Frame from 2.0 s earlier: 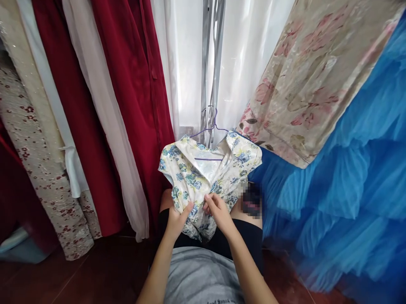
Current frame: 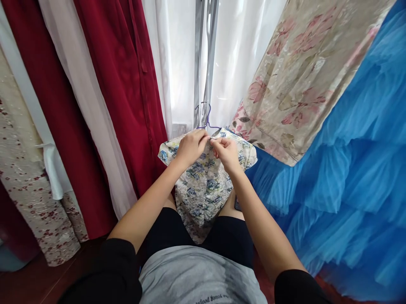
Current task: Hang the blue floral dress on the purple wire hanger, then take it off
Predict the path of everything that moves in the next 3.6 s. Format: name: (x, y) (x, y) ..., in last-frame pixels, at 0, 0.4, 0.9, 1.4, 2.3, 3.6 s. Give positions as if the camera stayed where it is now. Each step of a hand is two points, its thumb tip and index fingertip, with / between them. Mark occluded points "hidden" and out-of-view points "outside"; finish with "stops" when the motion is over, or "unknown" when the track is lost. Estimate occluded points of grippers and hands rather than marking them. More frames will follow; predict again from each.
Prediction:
blue floral dress: (203, 182) (203, 171) (215, 183) (231, 181) (218, 218) (188, 179)
left hand: (209, 136)/(210, 138) (155, 147)/(156, 148) (185, 166)/(187, 167) (218, 177)/(220, 180) (182, 197)/(176, 198) (165, 136)/(168, 137)
right hand: (210, 140)/(212, 147) (202, 167)/(207, 172) (238, 178)/(239, 179) (231, 176)/(214, 180) (239, 208)/(248, 209) (210, 162)/(214, 168)

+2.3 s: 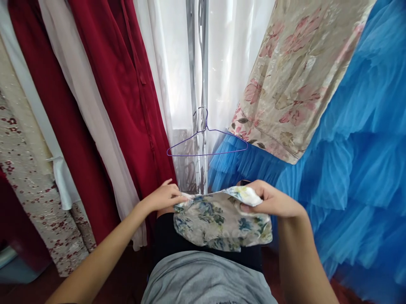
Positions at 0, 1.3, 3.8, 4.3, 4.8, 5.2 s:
blue floral dress: (221, 221) (190, 183) hidden hidden (195, 184) (198, 186)
purple wire hanger: (207, 142) (207, 142) hidden hidden (193, 143) (193, 143)
left hand: (185, 202)/(180, 203) (166, 143)/(169, 144) unknown
right hand: (239, 210)/(249, 211) (211, 166)/(215, 171) (235, 241)/(215, 199) (236, 231)/(218, 227) (219, 213)/(211, 215) (209, 191)/(212, 199)

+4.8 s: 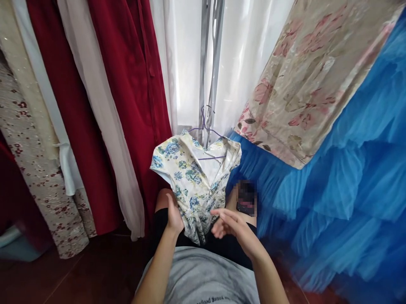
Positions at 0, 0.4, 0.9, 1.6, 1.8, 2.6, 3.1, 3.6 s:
blue floral dress: (197, 182) (200, 184) (202, 180) (200, 180) (201, 185) (204, 186) (201, 217) (227, 210)
left hand: (170, 191)/(184, 186) (189, 200)/(188, 195) (204, 205)/(205, 202) (204, 201)/(205, 202) (196, 153)/(199, 143) (167, 171)/(166, 174) (205, 180)/(207, 174) (196, 217)/(190, 219)
right hand: (219, 212)/(211, 214) (210, 189)/(213, 198) (201, 198)/(203, 205) (205, 139)/(206, 146) (204, 142)/(206, 149) (199, 177)/(200, 183) (200, 205)/(199, 197) unknown

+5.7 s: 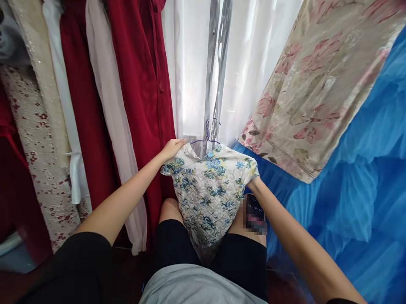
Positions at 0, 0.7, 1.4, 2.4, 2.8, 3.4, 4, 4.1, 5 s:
blue floral dress: (208, 193) (193, 216) (220, 194) (210, 189) (212, 186) (211, 186) (212, 189) (211, 187) (228, 188)
purple wire hanger: (207, 143) (163, 153) (224, 148) (216, 152) stops
left hand: (187, 141)/(185, 146) (167, 139)/(172, 151) (184, 168)/(198, 177) (199, 228)/(197, 217) (208, 213)/(206, 207) (210, 216)/(216, 217) (218, 145)/(218, 148) (188, 136)/(189, 139) (211, 181)/(213, 184)

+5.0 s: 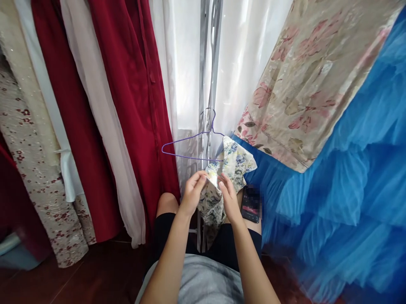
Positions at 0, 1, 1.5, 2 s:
blue floral dress: (223, 182) (212, 235) (199, 203) (194, 181)
right hand: (220, 183)/(222, 174) (222, 247)/(217, 231) (225, 172)/(221, 163) (219, 172)/(213, 164)

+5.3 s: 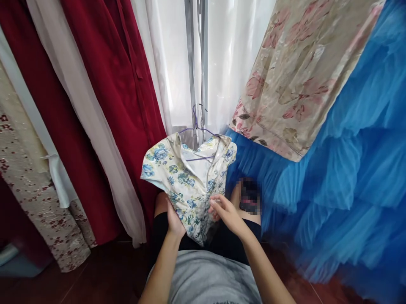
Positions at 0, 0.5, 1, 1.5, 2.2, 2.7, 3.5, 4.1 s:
blue floral dress: (192, 186) (194, 181) (195, 177) (195, 178) (195, 181) (207, 188) (222, 196) (205, 189)
left hand: (170, 197)/(183, 190) (175, 203)/(168, 196) (203, 204)/(205, 207) (201, 208)/(204, 208) (156, 129)/(159, 133) (174, 176)/(176, 178) (200, 198)/(196, 201) (186, 185)/(185, 187)
right hand: (211, 202)/(209, 203) (207, 198)/(212, 208) (202, 184)/(206, 194) (201, 138)/(202, 145) (196, 163)/(200, 167) (208, 183)/(210, 190) (243, 159)/(246, 161) (216, 142)/(216, 141)

